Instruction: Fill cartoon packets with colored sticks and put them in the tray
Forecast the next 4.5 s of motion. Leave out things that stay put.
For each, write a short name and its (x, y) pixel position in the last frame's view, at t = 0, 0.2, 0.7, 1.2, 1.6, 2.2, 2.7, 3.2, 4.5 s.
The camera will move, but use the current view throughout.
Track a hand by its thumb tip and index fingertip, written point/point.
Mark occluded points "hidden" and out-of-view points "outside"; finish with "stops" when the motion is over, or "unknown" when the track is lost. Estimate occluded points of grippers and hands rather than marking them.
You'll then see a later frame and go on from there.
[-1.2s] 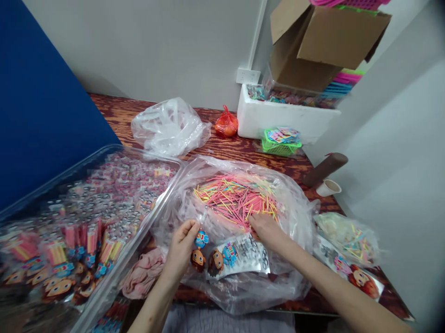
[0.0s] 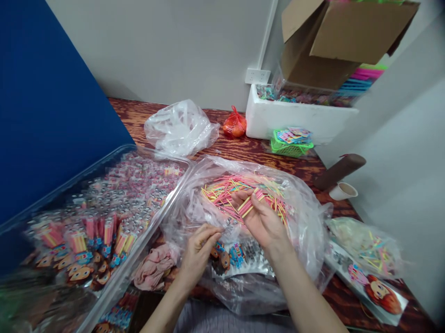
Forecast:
large clear plastic bag of colored sticks: (245, 219) (245, 219) (245, 219) (245, 219) (245, 219) (245, 219) (245, 219) (245, 219) (251, 211)
stack of empty cartoon packets: (245, 259) (245, 259) (245, 259) (245, 259) (245, 259) (245, 259) (239, 263) (238, 267) (281, 283)
cartoon packet: (220, 251) (220, 249) (217, 246) (199, 238) (195, 234) (195, 247) (177, 289) hidden (111, 257)
bunch of pink and yellow sticks: (250, 203) (240, 209) (219, 228) (202, 230) (197, 228) (196, 242) (175, 285) hidden (115, 245)
left hand: (219, 234)/(225, 233) (218, 234)/(223, 233) (212, 231)/(217, 229) (202, 229)/(202, 231) (197, 226)/(198, 227) (201, 242)/(200, 247) (168, 280)/(172, 275) unknown
right hand: (251, 195)/(250, 194) (241, 200)/(239, 201) (228, 217)/(223, 213) (232, 236)/(226, 226) (264, 231)/(258, 230) (258, 246)/(252, 236) (255, 256)/(250, 248) (256, 262)/(247, 252) (291, 279)/(287, 281)

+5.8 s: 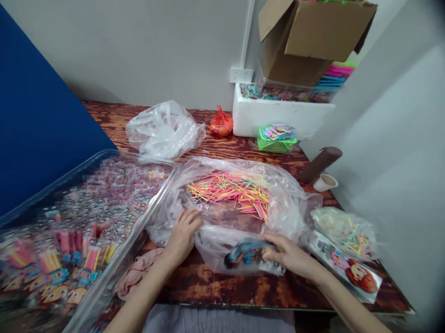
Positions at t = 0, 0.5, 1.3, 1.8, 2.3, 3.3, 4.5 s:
stack of empty cartoon packets: (254, 256) (235, 272) (228, 257) (223, 254) (220, 257) stops
cartoon packet: hidden hidden hidden hidden hidden (207, 248) (219, 205)
left hand: (193, 230)/(204, 226) (193, 241)/(207, 219) (207, 243)/(214, 228) (215, 243)/(215, 250) (217, 245)/(218, 243) (206, 236)/(212, 236) (221, 193)/(218, 199)
right hand: (261, 255)/(262, 253) (247, 272)/(241, 265) (229, 255)/(225, 246) (234, 247)/(230, 239) (227, 237)/(233, 247) (228, 197)/(222, 197) (218, 212)/(220, 210)

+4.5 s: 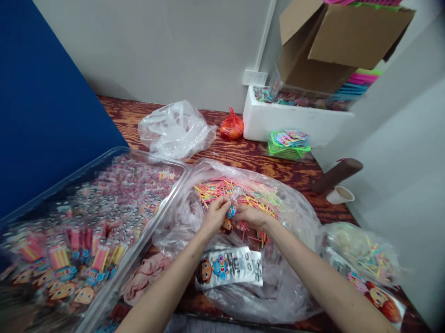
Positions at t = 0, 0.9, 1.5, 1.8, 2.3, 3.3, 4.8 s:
cartoon packet: (231, 213) (205, 228) (205, 239) (203, 235) (206, 235) (205, 242) (209, 252)
bunch of pink sticks: hidden (240, 214) (241, 226) stops
left hand: (234, 201)/(230, 207) (208, 215)/(207, 219) (207, 226)/(208, 234) (201, 224)/(201, 222) (201, 224)/(201, 224) (204, 228)/(205, 228) (210, 237)/(213, 239)
right hand: (229, 220)/(231, 218) (235, 219)/(235, 219) (237, 228)/(233, 231) stops

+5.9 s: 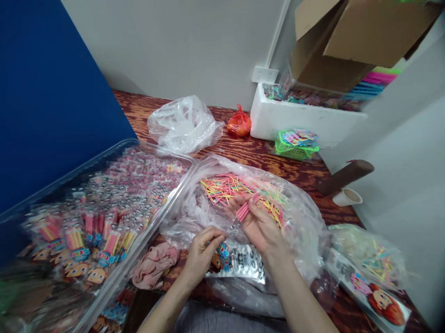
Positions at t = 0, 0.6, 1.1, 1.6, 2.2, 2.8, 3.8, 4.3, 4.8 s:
cartoon packet: (221, 250) (220, 253) (221, 253) (219, 248) (192, 245) (200, 214) (191, 223) stops
bunch of pink sticks: (247, 207) (243, 215) (250, 206) (236, 220) (194, 237) (201, 210) (196, 213) stops
bunch of pink and yellow sticks: hidden hidden hidden hidden hidden hidden hidden (273, 215) (255, 230)
left hand: (224, 236)/(226, 243) (223, 237)/(222, 240) (226, 236)/(227, 245) (222, 235)/(227, 235) (192, 233)/(194, 230) (197, 205)/(200, 204) (237, 239)/(241, 228) (233, 244)/(236, 233) (253, 247)/(255, 225)
right hand: (250, 200)/(251, 199) (243, 208)/(244, 207) (252, 201)/(253, 201) (236, 224)/(234, 211) (228, 241)/(221, 231) (270, 227)/(263, 227) (264, 222)/(257, 221) (270, 207)/(266, 208) (253, 233)/(249, 232)

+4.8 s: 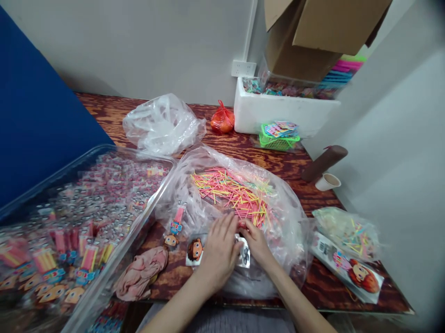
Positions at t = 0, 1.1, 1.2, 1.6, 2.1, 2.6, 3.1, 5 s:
cartoon packet: hidden (217, 242) (218, 242) (210, 243) (208, 245) (207, 246) (210, 255) (178, 223)
bunch of pink and yellow sticks: (242, 225) (243, 226) (242, 225) (260, 205) (261, 205) (242, 221) (237, 208) (180, 214)
left hand: (240, 242)/(240, 220) (216, 230)/(216, 238) (215, 230)/(218, 236) (211, 228)/(213, 231) (208, 231)/(213, 233) (209, 234)/(212, 238) (216, 235)/(220, 240) (180, 216)/(174, 207)
right hand: (240, 227)/(236, 227) (241, 228)/(235, 230) (242, 228)/(236, 231) (260, 213)/(255, 214) (258, 205)/(254, 209) (239, 224)/(236, 227) (243, 199)/(241, 200) (253, 206)/(251, 211)

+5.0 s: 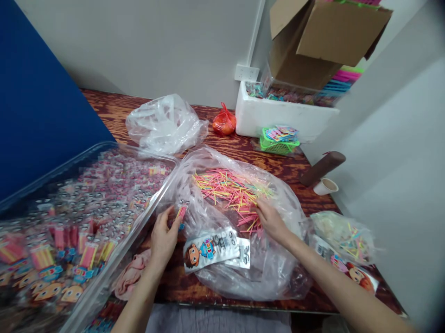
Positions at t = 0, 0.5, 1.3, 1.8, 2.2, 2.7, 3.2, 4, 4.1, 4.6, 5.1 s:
cartoon packet: hidden hidden hidden hidden (219, 240) (215, 240) (213, 239) (202, 236) (203, 237) (206, 244) (212, 249)
bunch of pink and yellow sticks: hidden (267, 193) (250, 227) (248, 232) (246, 232) (247, 231) (247, 232) (250, 225) (253, 221) (258, 207) (234, 206)
left hand: (181, 216)/(176, 206) (182, 219)/(175, 206) (244, 242)/(246, 219) (217, 247)/(219, 232) (219, 242)/(217, 236) (215, 230)/(215, 235) (211, 228)/(214, 231) (199, 223)/(204, 223) (201, 225)/(206, 224) (204, 230)/(210, 229) (212, 231)/(217, 238)
right hand: (254, 208)/(252, 213) (263, 190)/(259, 193) (244, 231)/(241, 224) (244, 233)/(239, 233) (244, 235)/(239, 234) (244, 235)/(239, 234) (244, 235)/(239, 234) (247, 227)/(243, 227) (250, 221)/(248, 225) (257, 208)/(252, 208) (237, 196)/(230, 196)

